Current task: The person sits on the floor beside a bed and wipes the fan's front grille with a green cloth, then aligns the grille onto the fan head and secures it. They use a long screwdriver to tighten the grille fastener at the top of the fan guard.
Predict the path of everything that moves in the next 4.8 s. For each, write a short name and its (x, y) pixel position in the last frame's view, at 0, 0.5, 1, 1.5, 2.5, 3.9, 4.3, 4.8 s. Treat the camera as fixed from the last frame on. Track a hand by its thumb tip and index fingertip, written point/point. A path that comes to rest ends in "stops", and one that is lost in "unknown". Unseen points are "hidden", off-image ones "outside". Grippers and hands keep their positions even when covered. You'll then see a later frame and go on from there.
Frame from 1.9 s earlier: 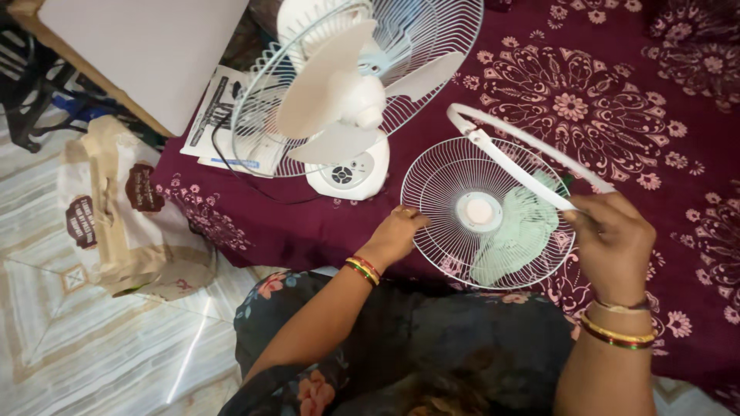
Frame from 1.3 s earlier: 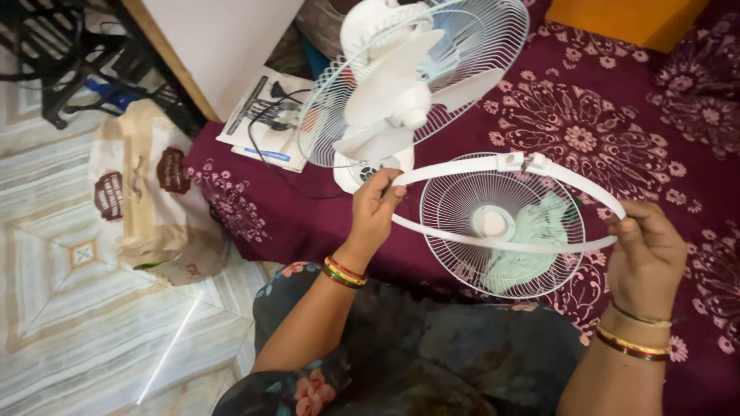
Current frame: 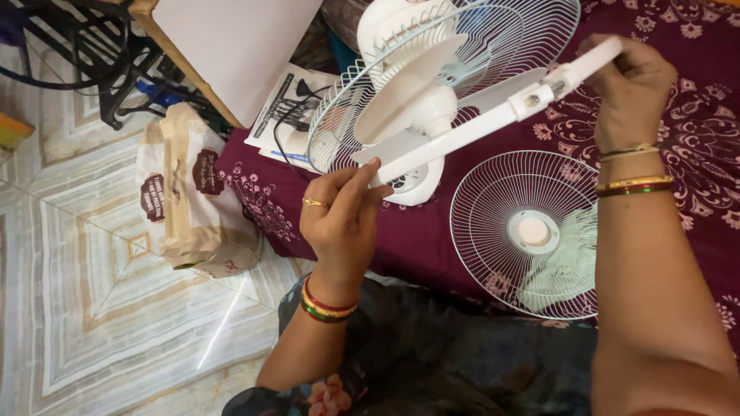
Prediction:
white plastic fan guard ring: (495, 118) (485, 106) (470, 99) (466, 99) (461, 110) (466, 91) (462, 89) (457, 84)
left hand: (387, 185)/(374, 160) (379, 177)/(365, 153) (360, 165)/(344, 141) (347, 165)/(330, 143) (331, 159)/(314, 139) (339, 151)/(324, 131) (338, 143)/(321, 123) (330, 133)/(311, 114)
right hand: (593, 50)/(596, 38) (588, 36)/(588, 21) (582, 33)/(576, 24) (579, 34)/(580, 25) (581, 55)/(585, 45) (584, 33)/(590, 29) (583, 30)/(591, 24) (584, 25)/(587, 20)

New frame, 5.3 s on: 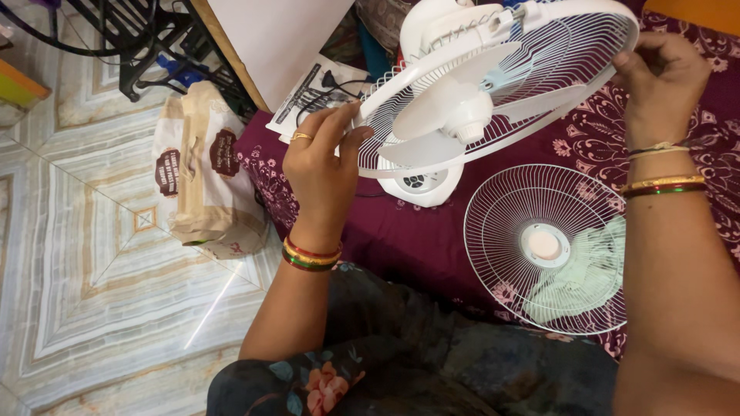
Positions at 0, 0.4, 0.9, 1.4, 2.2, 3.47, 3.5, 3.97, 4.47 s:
left hand: (367, 126)/(354, 103) (358, 135)/(345, 117) (359, 142)/(342, 124) (357, 142)/(345, 124) (357, 143)/(344, 126) (362, 129)/(348, 110) (362, 128)/(349, 108) (380, 109)/(369, 81) (432, 66)/(426, 30)
right hand: (617, 52)/(626, 44) (606, 77)/(618, 60) (610, 76)/(612, 64) (606, 81)/(611, 66) (607, 73)/(605, 61) (620, 38)/(619, 31) (620, 36)/(620, 28) (622, 22)/(629, 6) (620, 1)/outside

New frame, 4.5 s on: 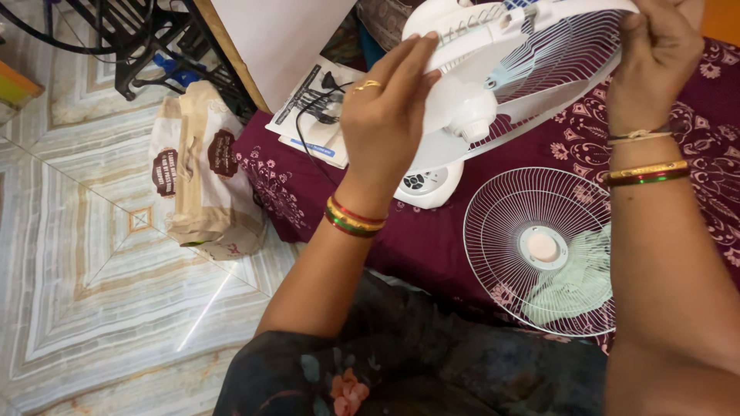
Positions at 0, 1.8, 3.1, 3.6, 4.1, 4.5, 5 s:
white plastic fan guard ring: (499, 83) (493, 92) (498, 94) (499, 97) (482, 101) (485, 105) (491, 95)
left hand: (439, 69)/(434, 33) (490, 41)/(465, 15) (450, 53)/(465, 26) (431, 64)/(456, 32) (344, 137)/(336, 128) (352, 130)/(343, 122) (363, 140)/(349, 130)

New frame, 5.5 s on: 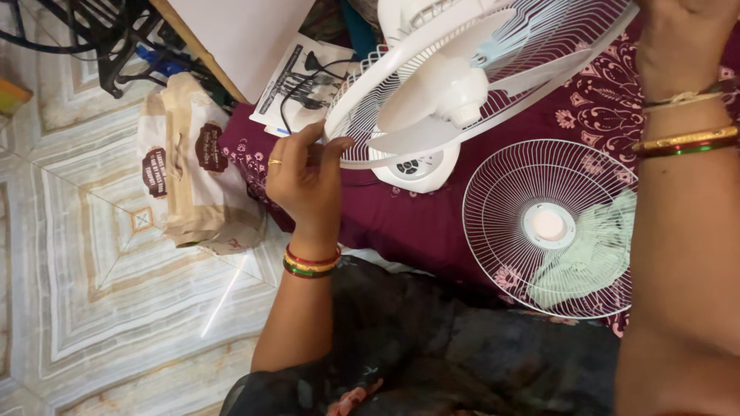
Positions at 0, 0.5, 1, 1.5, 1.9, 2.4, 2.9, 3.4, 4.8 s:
left hand: (343, 136)/(321, 124) (339, 138)/(322, 125) (342, 136)/(323, 124) (346, 139)/(325, 124) (346, 139)/(325, 123) (345, 139)/(324, 122) (345, 139)/(323, 123) (341, 137)/(324, 123) (325, 144)/(306, 123)
right hand: outside/(641, 12) (628, 10)/(636, 3) (530, 99)/(540, 74) (513, 107)/(516, 93) (462, 142)/(471, 114) (463, 138)/(466, 115) (463, 138)/(467, 117) (467, 130)/(468, 118) (531, 200)/(545, 178)

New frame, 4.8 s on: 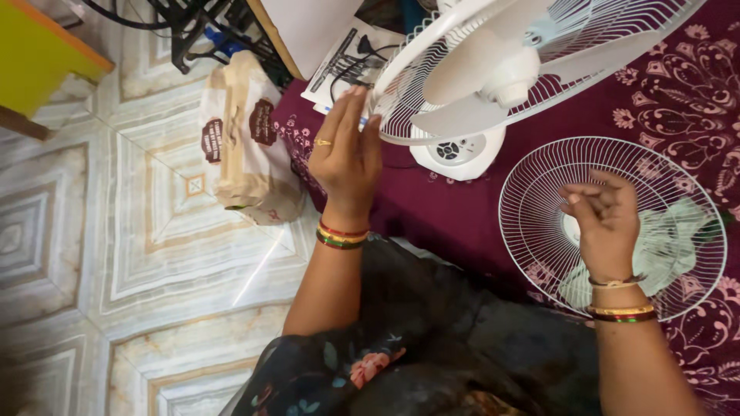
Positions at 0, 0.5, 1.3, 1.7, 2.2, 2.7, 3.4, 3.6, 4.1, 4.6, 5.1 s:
round white wire front fan grille: (610, 229) (610, 229) (603, 229) (612, 188) (583, 169) (662, 122) (650, 184) (638, 153) (593, 106) (594, 101) (582, 90)
left hand: (372, 115)/(357, 92) (472, 198)/(468, 175) (516, 258)/(524, 257) (479, 177)/(487, 176) (444, 161)/(454, 164) (476, 173)/(477, 141) (447, 223)/(427, 191) (423, 204)/(408, 171) (423, 165)/(388, 150) (420, 158)/(390, 142) (416, 156)/(387, 138)
right hand: (574, 196)/(593, 174) (578, 201)/(584, 200) outside outside (731, 199)/(709, 175) outside/(734, 169) (710, 171)/(728, 126) (687, 132)/(711, 96) (656, 91)/(662, 50) (656, 95)/(663, 55) (643, 95)/(661, 51)

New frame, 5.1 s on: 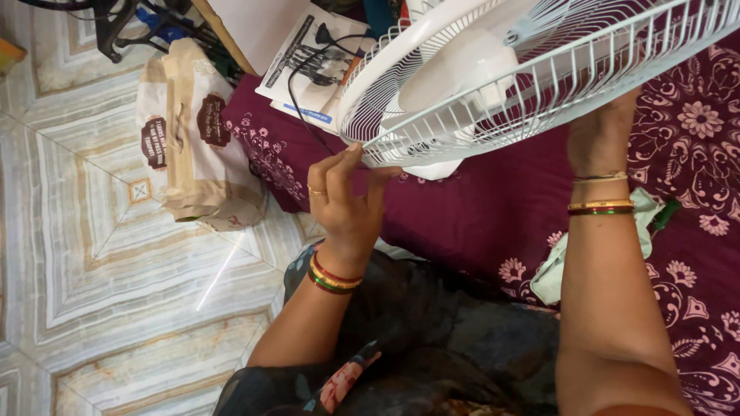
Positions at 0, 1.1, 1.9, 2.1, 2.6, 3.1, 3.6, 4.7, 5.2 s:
round white wire front fan grille: (555, 90) (533, 74) (528, 70) (526, 69) stops
left hand: (388, 163)/(357, 148) (376, 150)/(343, 135) (377, 150)/(344, 132) (377, 150)/(342, 130) (378, 149)/(345, 130) (375, 148)/(344, 127) (356, 145)/(330, 110) (357, 149)/(334, 107) (347, 140)/(334, 101)
right hand: (611, 94)/(624, 48) (604, 84)/(632, 42) (599, 88)/(637, 46) (597, 88)/(638, 46) (598, 84)/(639, 52) (595, 81)/(632, 49) (582, 83)/(620, 49) (573, 106)/(536, 71) (569, 107)/(524, 75)

